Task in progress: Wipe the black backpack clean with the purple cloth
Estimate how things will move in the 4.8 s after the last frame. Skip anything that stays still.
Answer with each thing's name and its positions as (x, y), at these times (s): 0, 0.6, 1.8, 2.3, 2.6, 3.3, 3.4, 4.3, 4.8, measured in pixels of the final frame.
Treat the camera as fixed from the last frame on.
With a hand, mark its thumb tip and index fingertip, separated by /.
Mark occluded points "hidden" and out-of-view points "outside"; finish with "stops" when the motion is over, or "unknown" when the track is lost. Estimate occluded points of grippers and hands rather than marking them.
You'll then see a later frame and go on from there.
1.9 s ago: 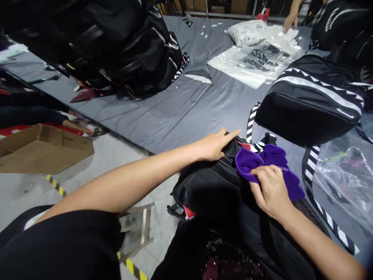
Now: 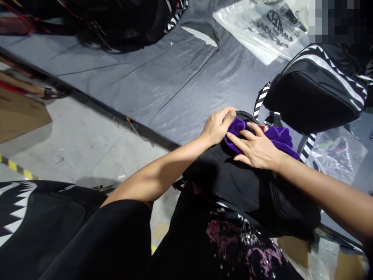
purple cloth: (262, 138) (265, 139) (296, 150) stops
black backpack with striped straps: (251, 179) (251, 179) (252, 171) (255, 174) (254, 174) (255, 176) (255, 178) (252, 179) (247, 174)
left hand: (236, 111)/(239, 113) (234, 112)/(238, 114) (233, 136)/(245, 107) (234, 132)/(242, 106) (235, 141)/(242, 121) (225, 144)/(232, 138) (223, 145)/(229, 138) (227, 141)/(235, 141) (235, 138)/(237, 107)
right hand: (234, 161)/(228, 136) (234, 159)/(227, 137) (243, 162)/(242, 159) (242, 134)/(245, 113) (233, 130)/(235, 104) (234, 131)/(235, 110) (232, 129)/(231, 110) (237, 135)/(240, 109) (243, 136)/(247, 110)

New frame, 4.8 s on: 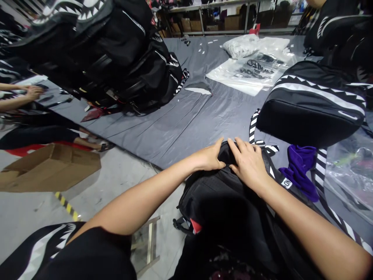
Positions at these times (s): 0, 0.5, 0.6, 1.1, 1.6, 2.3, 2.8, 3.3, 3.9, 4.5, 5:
purple cloth: (300, 170) (300, 170) (300, 170) (304, 166) (322, 161) (256, 159) (254, 162) (256, 164) (303, 171) (314, 185) (314, 185)
black backpack with striped straps: (242, 206) (243, 208) (242, 208) (250, 210) (252, 215) (244, 220) (243, 219) (241, 219) (239, 208) (246, 208) (246, 211)
left hand: (224, 166)/(223, 137) (224, 165)/(228, 135) (224, 167)/(228, 135) (224, 164)/(228, 135) (223, 164)/(227, 134) (223, 163)/(227, 135) (225, 163)/(228, 135) (222, 162)/(227, 135) (222, 162)/(227, 136) (226, 157)/(221, 142) (227, 157)/(222, 142)
right hand: (233, 163)/(229, 140) (232, 162)/(229, 139) (232, 162)/(229, 139) (305, 165)/(302, 159) (355, 170)/(353, 171) (224, 184)/(226, 176) (223, 187)/(222, 164) (222, 184)/(220, 160) (335, 182)/(332, 175) (371, 215)/(372, 205) (343, 198)/(349, 194)

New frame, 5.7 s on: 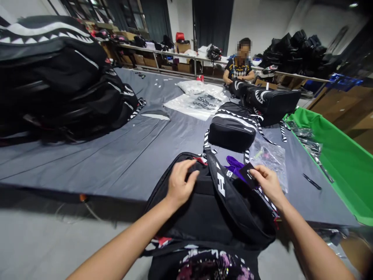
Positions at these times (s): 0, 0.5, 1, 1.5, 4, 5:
black backpack with striped straps: (207, 204) (197, 211) (197, 211) (203, 208) (236, 111) (236, 111)
black and pink hang tag: (248, 174) (213, 180) (211, 169) (198, 158) hidden hidden
left hand: (196, 170)/(196, 161) (196, 189)/(204, 186) (185, 185)/(185, 174) (182, 184)/(172, 166) (133, 155)/(126, 149) (122, 164)/(111, 161)
right hand: (250, 170)/(249, 174) (236, 172)/(230, 179) (214, 173)/(215, 173) (191, 171)/(190, 177) (196, 183)/(194, 182) (150, 188)/(149, 178)

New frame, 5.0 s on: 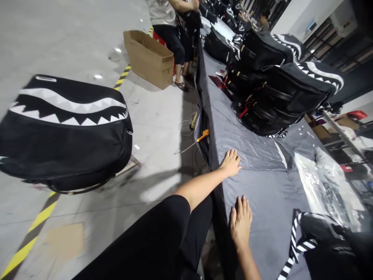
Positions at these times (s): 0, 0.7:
left hand: (241, 166)/(239, 156) (234, 112)/(236, 109)
right hand: (233, 209)/(237, 198) (251, 131)/(255, 124)

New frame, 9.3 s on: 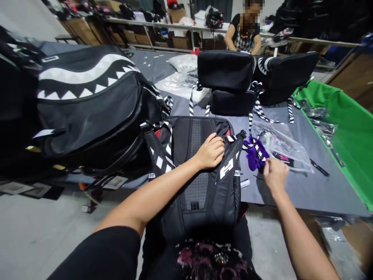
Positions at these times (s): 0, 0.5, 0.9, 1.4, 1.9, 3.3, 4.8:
purple cloth: (255, 153) (267, 151) (280, 161) (272, 158) (246, 178) (237, 161) (240, 160)
black backpack with striped straps: (197, 177) (195, 175) (195, 177) (194, 173) (192, 173) (193, 165) (198, 157)
right hand: (266, 163)/(264, 162) (281, 153)/(280, 155) (304, 162)/(303, 163) (276, 148)/(275, 144) (246, 172)/(243, 169) (223, 170)/(229, 152) (233, 162)/(234, 147)

